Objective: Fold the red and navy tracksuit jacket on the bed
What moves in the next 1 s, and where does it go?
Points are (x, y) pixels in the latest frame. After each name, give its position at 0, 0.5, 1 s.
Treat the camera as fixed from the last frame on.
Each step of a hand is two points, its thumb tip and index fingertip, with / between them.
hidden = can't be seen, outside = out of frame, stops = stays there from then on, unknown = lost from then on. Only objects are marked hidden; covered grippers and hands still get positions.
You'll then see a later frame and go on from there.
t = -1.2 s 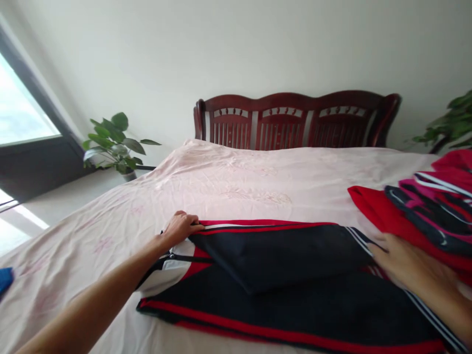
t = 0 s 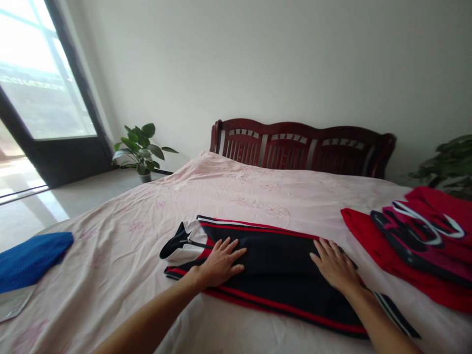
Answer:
red and navy tracksuit jacket: (274, 273) (266, 272) (259, 266)
left hand: (242, 266)/(245, 247) (201, 233)/(199, 223) (201, 231)/(198, 223)
right hand: (314, 255)/(315, 242) (315, 255)/(314, 242) (339, 246)/(341, 246)

